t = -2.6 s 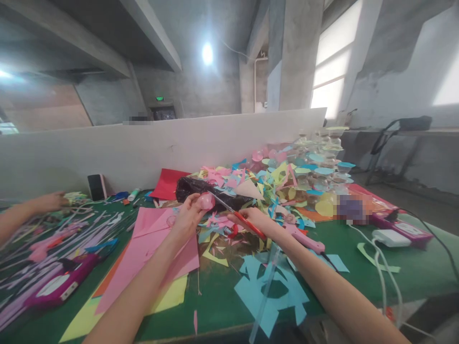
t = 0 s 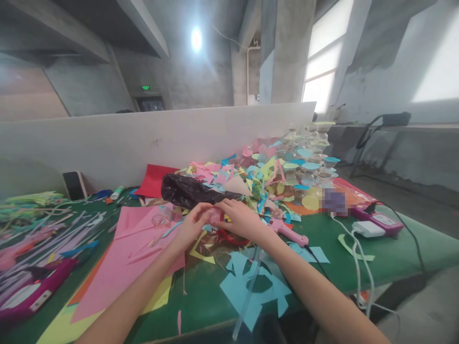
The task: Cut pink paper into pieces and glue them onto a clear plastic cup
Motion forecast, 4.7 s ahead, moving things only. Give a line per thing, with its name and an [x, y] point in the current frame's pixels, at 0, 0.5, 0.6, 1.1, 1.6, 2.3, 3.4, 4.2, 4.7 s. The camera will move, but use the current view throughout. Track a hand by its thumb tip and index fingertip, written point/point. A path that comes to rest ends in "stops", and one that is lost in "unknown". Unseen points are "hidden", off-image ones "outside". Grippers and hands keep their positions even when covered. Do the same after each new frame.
plastic cup with pink paper: [214, 216] [204, 208] [202, 207] [202, 214] [209, 217] [208, 215] [220, 225] stops
pink hot glue gun: [287, 231] [287, 231] [287, 231] [280, 232] [283, 225] hidden [253, 231] stops
left hand: [211, 212]/[213, 207] [205, 208]/[202, 202] [202, 207]/[200, 202] [202, 213]/[202, 208] [208, 216]/[208, 211] [208, 214]/[207, 209] [226, 227]/[223, 217] stops
right hand: [213, 224]/[214, 209] [221, 206]/[218, 195] [237, 199]/[234, 192] [280, 233]/[286, 224] [290, 229]/[293, 220] unknown

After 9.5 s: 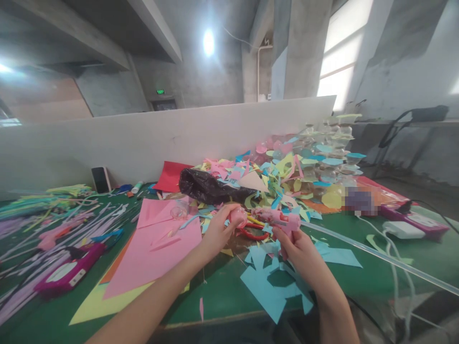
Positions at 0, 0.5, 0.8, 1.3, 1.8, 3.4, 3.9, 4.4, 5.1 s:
plastic cup with pink paper: [238, 218] [237, 217] [238, 217] [238, 219] [238, 219] [224, 240] stops
pink hot glue gun: [281, 221] [281, 220] [284, 221] [279, 222] [280, 222] [309, 224] stops
left hand: [241, 217]/[241, 208] [240, 215]/[239, 207] [241, 216]/[240, 208] [243, 218]/[241, 209] [243, 218]/[241, 209] [205, 228]/[204, 219] [187, 212]/[186, 199] stops
right hand: [272, 228]/[281, 246] [273, 227]/[284, 246] [274, 228]/[284, 248] [271, 231]/[283, 248] [271, 230]/[283, 248] [316, 231]/[321, 223] stops

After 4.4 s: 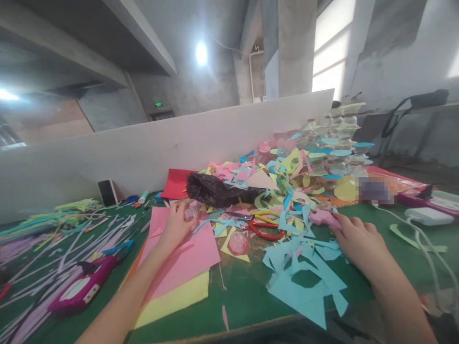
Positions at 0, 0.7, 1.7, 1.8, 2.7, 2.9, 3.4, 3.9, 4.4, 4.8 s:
clear plastic cup: [190, 214] [190, 212] [186, 210] [190, 207] [242, 223] [244, 224] [244, 225] stops
left hand: [196, 215]/[193, 203] [196, 216]/[191, 204] [191, 207]/[189, 200] [196, 206]/[194, 198] [236, 225]/[245, 211] [237, 224]/[247, 211] [237, 225]/[247, 215] [241, 227]/[248, 218] [239, 228]/[248, 218] [237, 228]/[248, 219]

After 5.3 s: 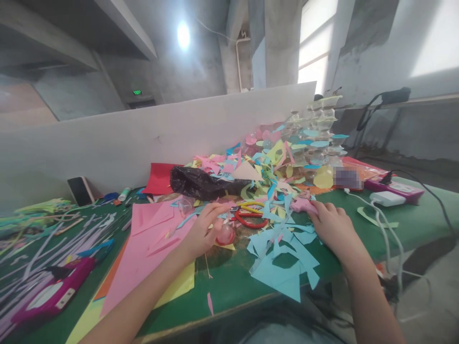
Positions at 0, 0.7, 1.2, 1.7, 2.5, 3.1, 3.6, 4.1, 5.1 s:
small pink paper piece: [151, 217] [151, 217] [151, 217] [151, 217] [151, 217] [151, 217] [151, 217] [156, 213] [171, 187]
left hand: [220, 219]/[231, 211] [219, 222]/[232, 208] [219, 223]/[233, 211] [220, 219]/[231, 209] [222, 223]/[234, 210] [223, 224]/[235, 211] [217, 217]/[228, 203] [150, 211]/[144, 209] [169, 185]/[168, 188]

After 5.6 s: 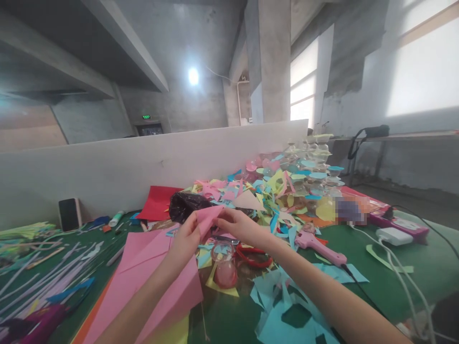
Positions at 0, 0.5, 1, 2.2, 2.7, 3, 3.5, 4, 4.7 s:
small pink paper piece: [208, 220] [211, 225] [213, 224] [220, 225] [217, 230] [217, 227] [215, 231] [219, 230] [224, 233]
left hand: [210, 222]/[210, 221] [210, 222]/[202, 231] [213, 228]/[209, 226] [208, 222]/[211, 222] [212, 225]/[207, 222] [211, 225]/[205, 222] [214, 228]/[213, 226] [217, 230]/[219, 230] [220, 232]/[221, 232]
right hand: [214, 220]/[211, 222] [215, 223]/[214, 227] [218, 219]/[218, 224] [228, 222]/[214, 220] [228, 226]/[212, 227] [221, 222]/[212, 217] [218, 228]/[223, 235] [218, 230]/[222, 237] [223, 223]/[227, 233]

